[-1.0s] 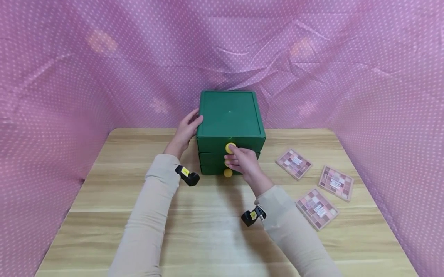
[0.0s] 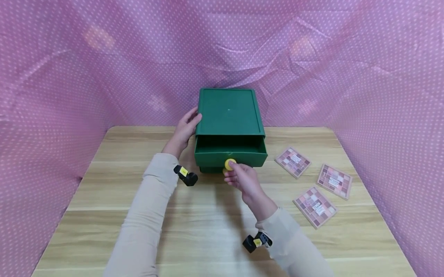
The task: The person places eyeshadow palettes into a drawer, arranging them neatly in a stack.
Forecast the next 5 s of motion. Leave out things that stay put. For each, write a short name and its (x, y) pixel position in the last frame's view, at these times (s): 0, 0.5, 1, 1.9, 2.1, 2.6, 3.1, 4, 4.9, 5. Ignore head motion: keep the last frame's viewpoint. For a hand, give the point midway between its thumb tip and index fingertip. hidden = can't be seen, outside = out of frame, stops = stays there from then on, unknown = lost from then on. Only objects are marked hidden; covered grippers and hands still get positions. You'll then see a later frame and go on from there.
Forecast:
green drawer with yellow knob: (230, 158) (232, 166) (233, 172) (234, 186) (234, 188) stops
right hand: (224, 164) (225, 172) (228, 180) (229, 194) (229, 196) (230, 199) (236, 204) (294, 199) (321, 211) (319, 213)

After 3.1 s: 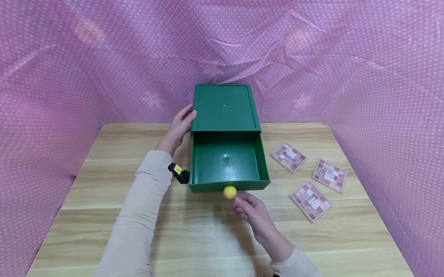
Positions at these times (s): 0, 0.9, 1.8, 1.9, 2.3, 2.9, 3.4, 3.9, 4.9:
pink eyeshadow palette: (310, 202) (310, 202) (310, 202) (310, 202) (309, 200) (309, 200) (309, 198) (310, 183) (294, 157)
right hand: (230, 198) (289, 193) (315, 205) (313, 206) (310, 210) (314, 208) (317, 204) (320, 189) (307, 164)

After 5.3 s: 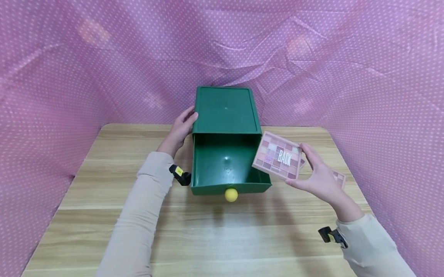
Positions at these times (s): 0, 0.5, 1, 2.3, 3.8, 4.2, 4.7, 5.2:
pink eyeshadow palette: (277, 156) (251, 155) (232, 156) (213, 164) (214, 168) stops
right hand: (290, 161) (265, 157) (244, 156) (222, 162) (246, 137) (287, 112) (299, 125) (300, 140)

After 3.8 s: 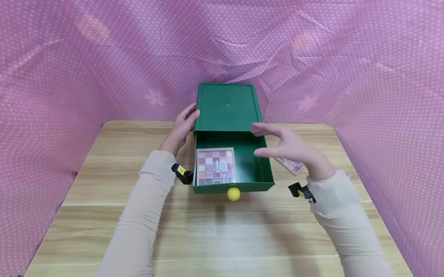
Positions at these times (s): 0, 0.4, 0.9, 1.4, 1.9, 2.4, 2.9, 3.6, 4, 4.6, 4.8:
right hand: (251, 138) (293, 111) (305, 124) (305, 139) (299, 153) (293, 164) (291, 166) (292, 165) (293, 167) (289, 167) (289, 165)

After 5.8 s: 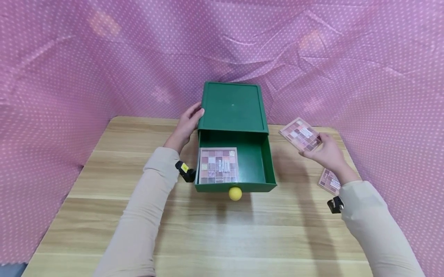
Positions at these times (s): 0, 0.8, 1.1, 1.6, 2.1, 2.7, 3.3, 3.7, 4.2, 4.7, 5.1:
pink eyeshadow palette: (301, 135) (300, 118) (289, 115) (260, 122) (239, 138) (228, 154) (220, 161) stops
right hand: (304, 144) (303, 128) (294, 124) (269, 131) (249, 144) (237, 156) (230, 161) (228, 163) (228, 163) (244, 140) (285, 116)

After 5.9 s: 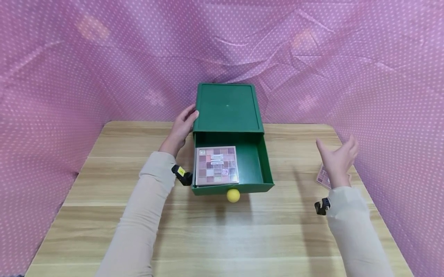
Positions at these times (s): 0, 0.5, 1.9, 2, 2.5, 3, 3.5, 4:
pink eyeshadow palette: (327, 178) (327, 178) (329, 177) (329, 177) (333, 179) (333, 178) (328, 166) (317, 143)
right hand: (332, 137) (337, 159) (328, 182) (327, 183) (330, 185) (331, 183) (329, 172) (323, 154)

